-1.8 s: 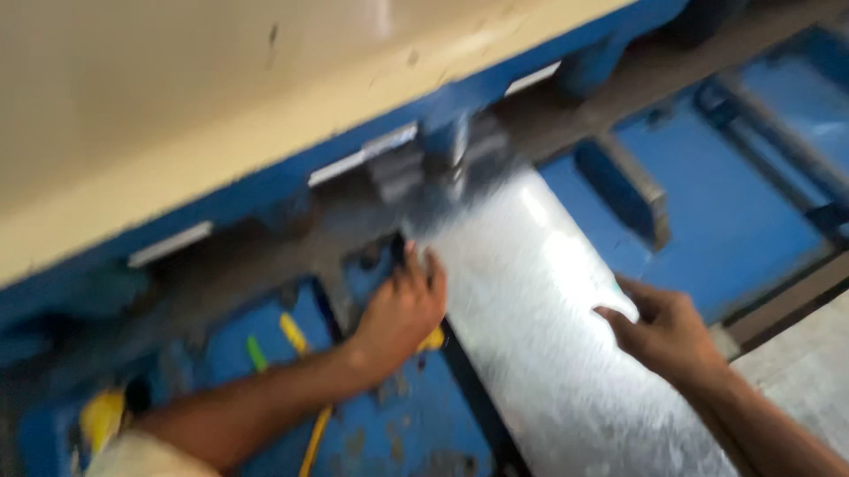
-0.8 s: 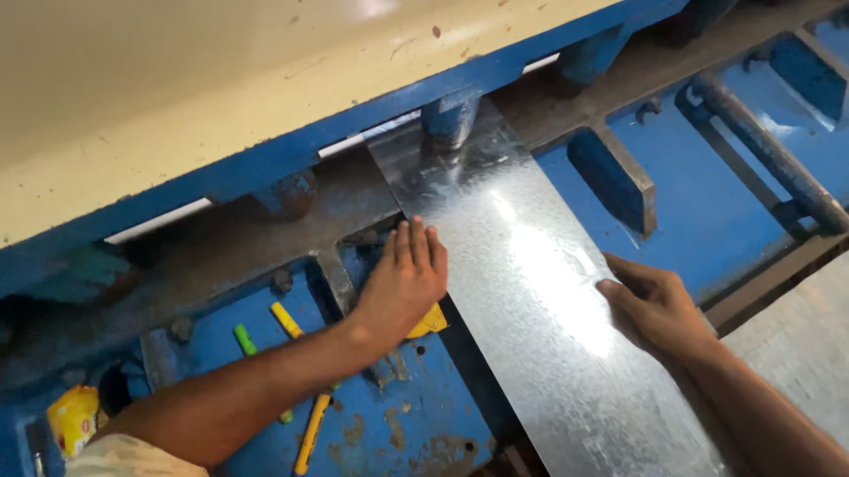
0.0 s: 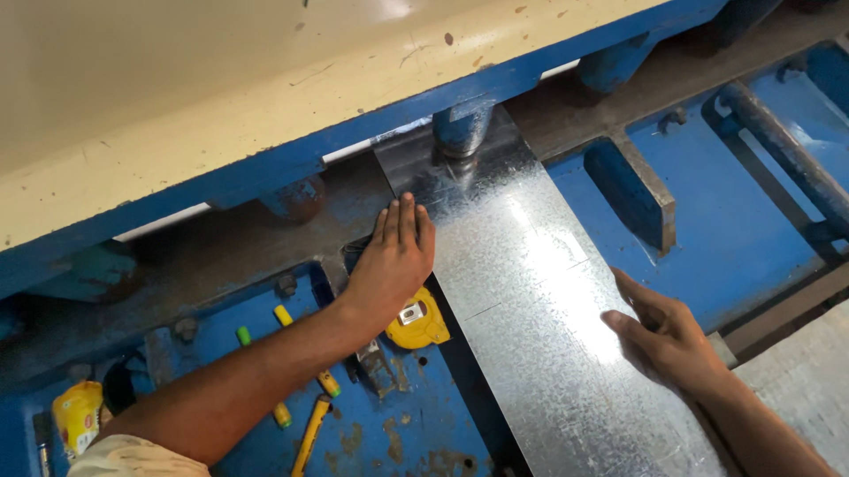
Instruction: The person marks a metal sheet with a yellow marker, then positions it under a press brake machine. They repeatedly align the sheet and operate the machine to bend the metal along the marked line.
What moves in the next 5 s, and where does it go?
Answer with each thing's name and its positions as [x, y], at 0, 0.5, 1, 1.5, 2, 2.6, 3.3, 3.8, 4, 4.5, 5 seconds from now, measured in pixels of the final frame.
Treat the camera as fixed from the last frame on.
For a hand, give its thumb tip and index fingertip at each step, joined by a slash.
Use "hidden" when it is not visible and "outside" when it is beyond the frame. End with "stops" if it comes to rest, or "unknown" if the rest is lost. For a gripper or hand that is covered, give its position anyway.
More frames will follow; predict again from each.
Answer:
galvanized metal sheet strip: [541, 307] [541, 307] [541, 304] [541, 307] [542, 309] [535, 310] [535, 311] [538, 309] [533, 311] [516, 317] [501, 316]
left hand: [413, 241]/[416, 207] [413, 239]/[415, 206] [414, 237]/[416, 206] [413, 236]/[414, 204] [411, 237]/[414, 206] [406, 235]/[409, 204] [409, 235]/[411, 204] [409, 235]/[410, 206] [403, 236]/[405, 210] [390, 235]/[389, 235] [390, 258]/[385, 237]
right hand: [611, 314]/[613, 275] [611, 314]/[612, 275] [614, 312]/[615, 273] [609, 311]/[609, 272] [610, 312]/[608, 275] [600, 313]/[601, 276] [600, 315]/[599, 278] [596, 316]/[594, 262] [594, 321]/[589, 264] [578, 332]/[584, 273] [564, 334]/[582, 283]

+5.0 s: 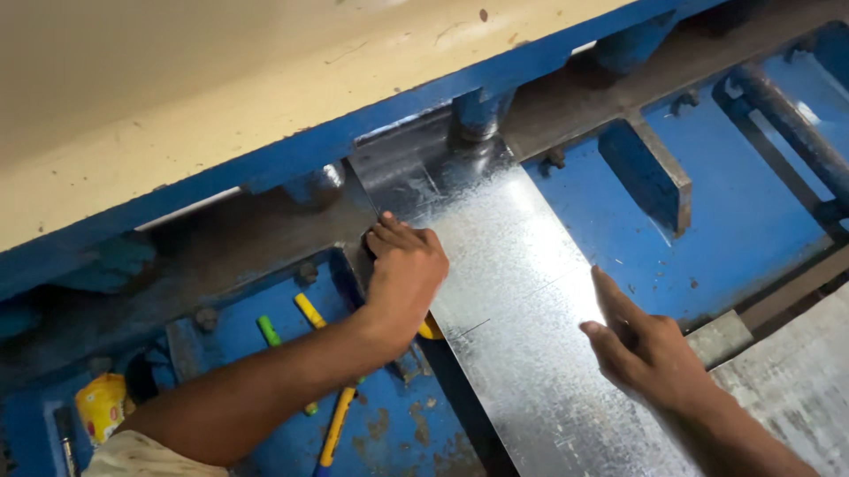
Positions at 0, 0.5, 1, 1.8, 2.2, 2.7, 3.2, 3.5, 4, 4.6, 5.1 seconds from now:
galvanized metal sheet strip: [517, 305] [567, 300] [553, 284] [550, 280] [548, 277] [556, 278] stops
left hand: [404, 247]/[398, 227] [442, 239]/[445, 210] [438, 229]/[443, 204] [438, 230]/[440, 200] [430, 228]/[432, 200] [433, 229]/[437, 200] [428, 229]/[438, 200] [428, 233]/[447, 201] [437, 230]/[445, 198] [426, 231]/[441, 200] [434, 226]/[438, 203]
right hand: [582, 323]/[598, 271] [636, 306]/[647, 255] [621, 311]/[629, 261] [621, 306]/[632, 265] [610, 319]/[616, 264] [626, 309]/[620, 253] [617, 307]/[614, 252] [619, 305]/[615, 250] [615, 299]/[613, 252] [618, 303]/[612, 255] [615, 307]/[608, 257]

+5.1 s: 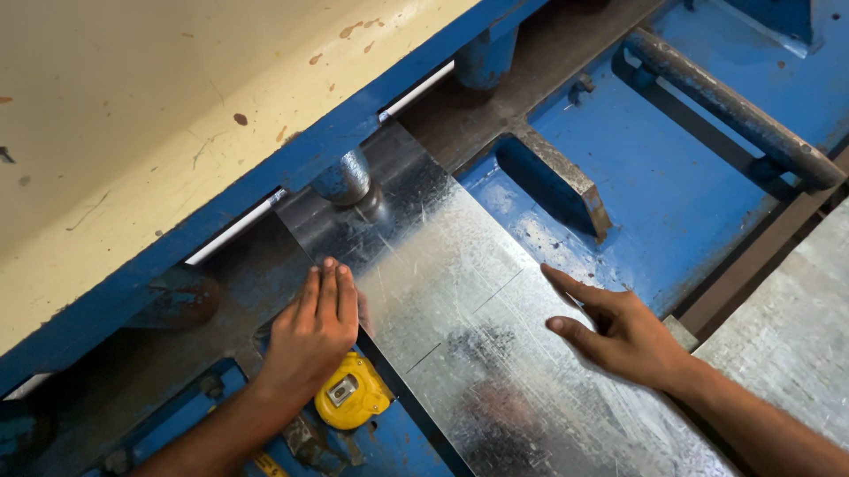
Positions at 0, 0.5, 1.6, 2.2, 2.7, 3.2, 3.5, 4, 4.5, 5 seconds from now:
galvanized metal sheet strip: [480, 318] [458, 333] [460, 356] [475, 348] [477, 338] [477, 336] [473, 336] [472, 339] [471, 324] [466, 323]
left hand: [342, 292]/[339, 268] [324, 313]/[319, 300] [343, 335]/[332, 299] [342, 325]/[330, 281] [344, 320]/[341, 276] [341, 319]/[338, 277] [339, 321]/[335, 277] [336, 319]/[338, 279] [344, 317]/[346, 275] [352, 311]/[340, 276]
right hand: [550, 329]/[540, 268] [540, 344]/[533, 278] [555, 336]/[558, 290] [575, 331]/[579, 288] [581, 330]/[591, 300] [580, 329]/[588, 296] [578, 327]/[584, 293] [575, 347]/[563, 299] [577, 332]/[568, 279] [571, 330]/[561, 278]

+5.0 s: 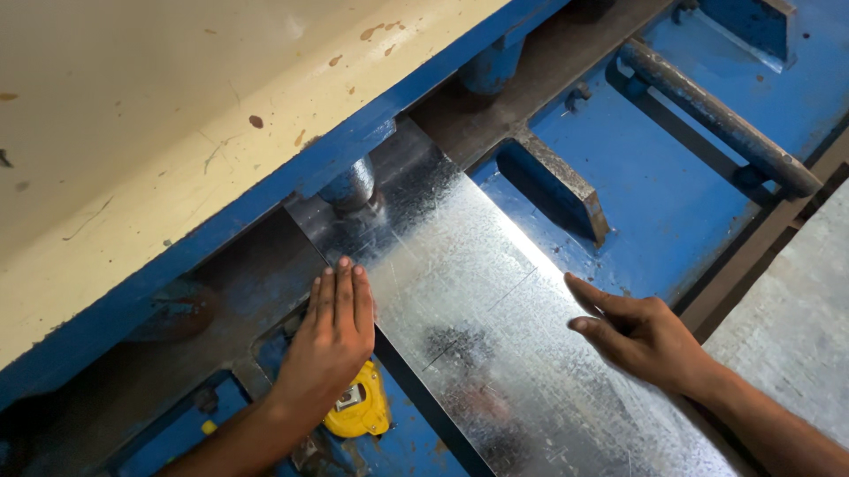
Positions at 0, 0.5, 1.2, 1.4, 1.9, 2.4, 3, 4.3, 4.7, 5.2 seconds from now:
galvanized metal sheet strip: [480, 318] [479, 318] [483, 317] [481, 321] [483, 315] [491, 322] stops
left hand: [366, 305]/[355, 268] [365, 304]/[353, 271] [354, 311]/[356, 274] [354, 311]/[353, 274] [356, 305]/[354, 270] [359, 307]/[355, 273] [353, 306]/[354, 273] [356, 307]/[352, 274] [358, 311]/[356, 286] [355, 313]/[353, 287]

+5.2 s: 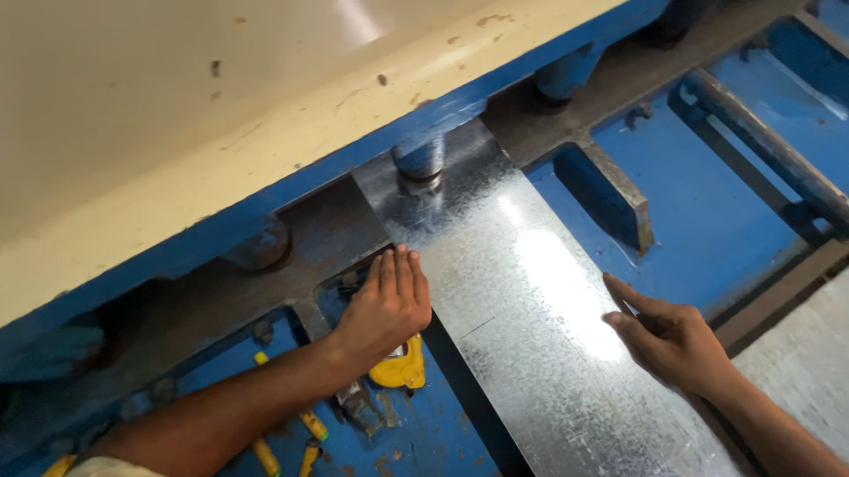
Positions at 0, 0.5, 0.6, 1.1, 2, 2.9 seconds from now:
left hand: [404, 276]/[408, 250] [402, 273]/[404, 253] [403, 273]/[402, 253] [404, 271]/[401, 262] [414, 285]/[411, 284] [397, 264]/[396, 242]
right hand: [610, 320]/[607, 282] [608, 324]/[599, 280] [607, 324]/[598, 279] [612, 326]/[601, 284] [602, 287]/[612, 250] [620, 316]/[613, 271]

